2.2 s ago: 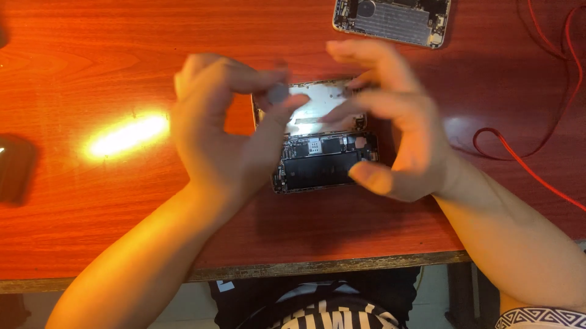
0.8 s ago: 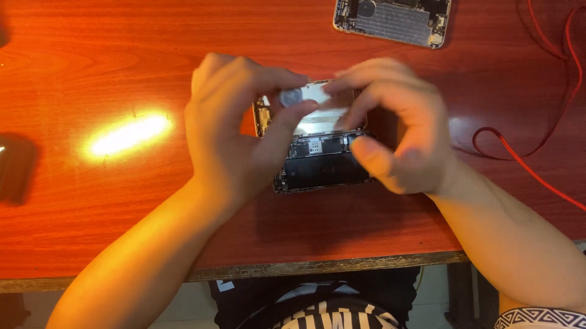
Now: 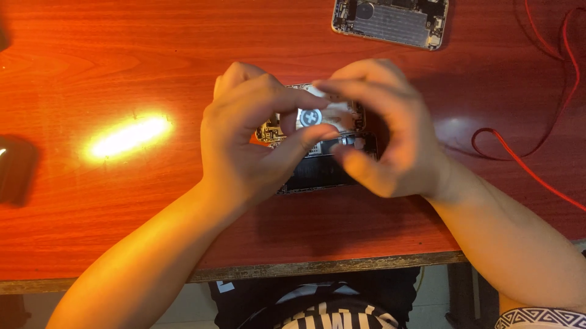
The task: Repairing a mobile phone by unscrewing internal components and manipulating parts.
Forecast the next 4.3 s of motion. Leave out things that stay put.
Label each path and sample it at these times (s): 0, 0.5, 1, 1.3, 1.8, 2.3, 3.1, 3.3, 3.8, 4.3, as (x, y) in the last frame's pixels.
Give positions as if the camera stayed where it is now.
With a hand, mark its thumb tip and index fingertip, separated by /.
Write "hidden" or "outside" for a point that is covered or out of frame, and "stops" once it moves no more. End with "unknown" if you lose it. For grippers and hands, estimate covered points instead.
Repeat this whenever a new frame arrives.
grey metal precision screwdriver: (309, 118) (310, 116) (322, 126) (319, 122) (323, 124) (318, 125) (315, 125) (316, 122) (318, 116) (319, 111)
left hand: (335, 129)/(322, 107) (335, 128)/(323, 107) (343, 138)/(332, 119) (340, 134)/(333, 115) (343, 130)/(341, 112) (337, 128)/(333, 113) (329, 124)/(333, 110) (324, 119)/(338, 107) (312, 128)/(345, 83) (323, 136)/(320, 75)
right hand: (339, 146)/(320, 89) (339, 147)/(324, 103) (345, 148)/(328, 105) (350, 147)/(330, 103) (335, 123)/(335, 101) (243, 115)/(242, 128) unknown

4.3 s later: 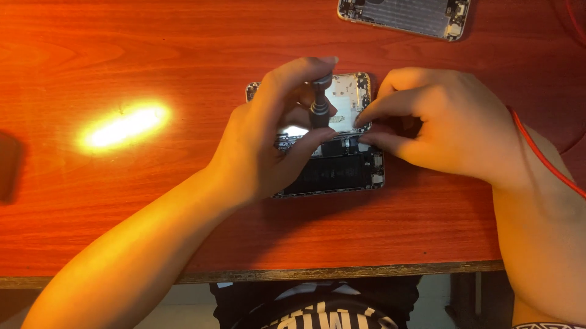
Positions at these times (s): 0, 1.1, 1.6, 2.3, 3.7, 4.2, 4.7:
grey metal precision screwdriver: (320, 108) (344, 141) (347, 149) (352, 162) (361, 125) hidden hidden
left hand: (323, 135)/(321, 69) (327, 143)/(346, 126) (335, 148)/(351, 148) (343, 145)/(352, 157) (356, 133)/(372, 99) (360, 139)/(364, 153) (377, 142)/(379, 157)
right hand: (370, 138)/(361, 127) (371, 133)/(372, 128) (368, 133)/(372, 130) (371, 135)/(372, 130) (371, 131)/(380, 124) (372, 133)/(373, 130) (371, 134)/(370, 129)

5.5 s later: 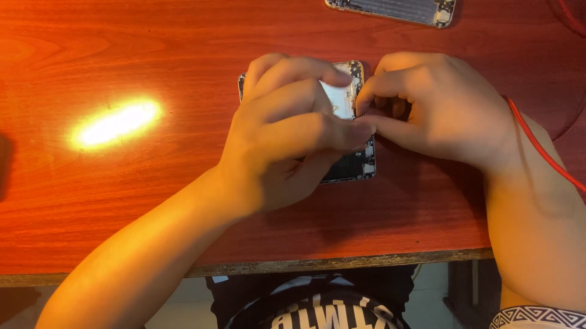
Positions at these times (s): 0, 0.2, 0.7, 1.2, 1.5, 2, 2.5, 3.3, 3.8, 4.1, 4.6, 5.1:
grey metal precision screwdriver: hidden hidden hidden (366, 135) (362, 135) (331, 109) (337, 111) (335, 110) (335, 111) (332, 108) (329, 107) (334, 110)
left hand: (359, 129)/(360, 143) (354, 123)/(366, 136) (352, 127)/(366, 138) (332, 149)/(375, 119) (324, 148)/(370, 120) (325, 124)/(335, 84) (330, 126)/(344, 84) (330, 126)/(344, 85) (331, 125)/(344, 85) (330, 123)/(333, 77) (329, 125)/(312, 72) (332, 125)/(328, 78)
right hand: (363, 122)/(360, 119) (369, 121)/(360, 121) (369, 121)/(360, 121) (369, 119)/(363, 117) (363, 118)/(364, 117) (358, 124)/(363, 117) (358, 124)/(360, 116) (357, 123)/(360, 116) (358, 124)/(359, 117) (356, 122)/(357, 119) (335, 135)/(345, 126) (338, 132)/(349, 126)

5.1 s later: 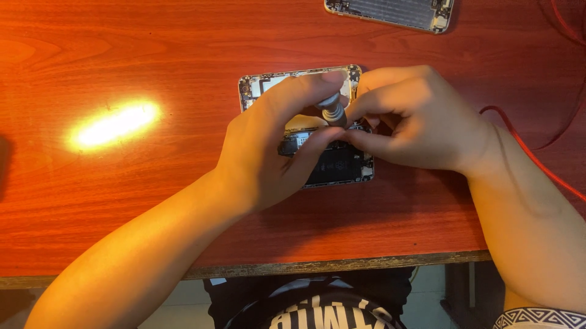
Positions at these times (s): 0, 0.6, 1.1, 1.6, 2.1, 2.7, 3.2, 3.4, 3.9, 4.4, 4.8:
grey metal precision screwdriver: (334, 112) (333, 110) (335, 111) (336, 113) hidden hidden hidden hidden (363, 110) (268, 50) (297, 80)
left hand: (332, 127)/(329, 80) (332, 125)/(335, 80) (328, 128)/(342, 82) (330, 126)/(346, 86) (341, 127)/(358, 145) (371, 143)/(360, 147) (344, 128)/(362, 146) (374, 158)/(365, 153) (332, 119)/(364, 87) (283, 67)/(229, 7) (308, 99)/(284, 27)
right hand: (338, 134)/(349, 128) (352, 124)/(350, 116) (355, 130)/(386, 128) (356, 134)/(389, 129) (367, 130)/(385, 133) (356, 134)/(386, 133) (362, 132)/(388, 134) (358, 133)/(390, 133) (357, 131)/(393, 131) (356, 134)/(390, 131) (356, 135)/(388, 132)

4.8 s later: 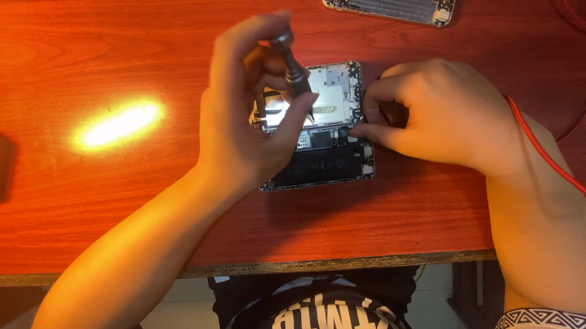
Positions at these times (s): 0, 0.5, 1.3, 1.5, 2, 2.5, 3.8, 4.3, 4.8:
grey metal precision screwdriver: (296, 78) (308, 92) (323, 114) (320, 134) (315, 141) (312, 123) (306, 106) stops
left hand: (308, 97)/(281, 25) (318, 116)/(308, 46) (312, 133)/(327, 99) (290, 135)/(322, 121) (297, 140)/(320, 128) (306, 133)/(320, 99) (309, 127)/(306, 72) (308, 126)/(304, 71) (306, 124)/(299, 65)
right hand: (358, 133)/(391, 129) (358, 133)/(391, 129) (356, 132)/(392, 129) (353, 133)/(389, 129) (353, 134)/(387, 128) (356, 133)/(391, 128) (338, 145)/(349, 128) stops

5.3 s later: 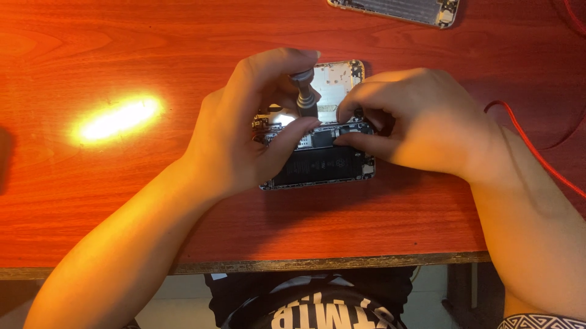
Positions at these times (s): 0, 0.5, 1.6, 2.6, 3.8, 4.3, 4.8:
grey metal precision screwdriver: (306, 101) (315, 101) (329, 103) (329, 102) (331, 101) (296, 79) (285, 83)
left hand: (312, 124)/(303, 62) (322, 122)/(300, 65) (332, 123)/(329, 68) (334, 122)/(331, 66) (337, 122)/(329, 62) (312, 100)/(275, 31) (295, 105)/(271, 41)
right hand: (341, 143)/(345, 123) (339, 130)/(341, 126) (363, 138)/(360, 137) (362, 137)/(361, 137) (362, 136)/(360, 134) (363, 130)/(357, 134) (357, 137)/(364, 137)

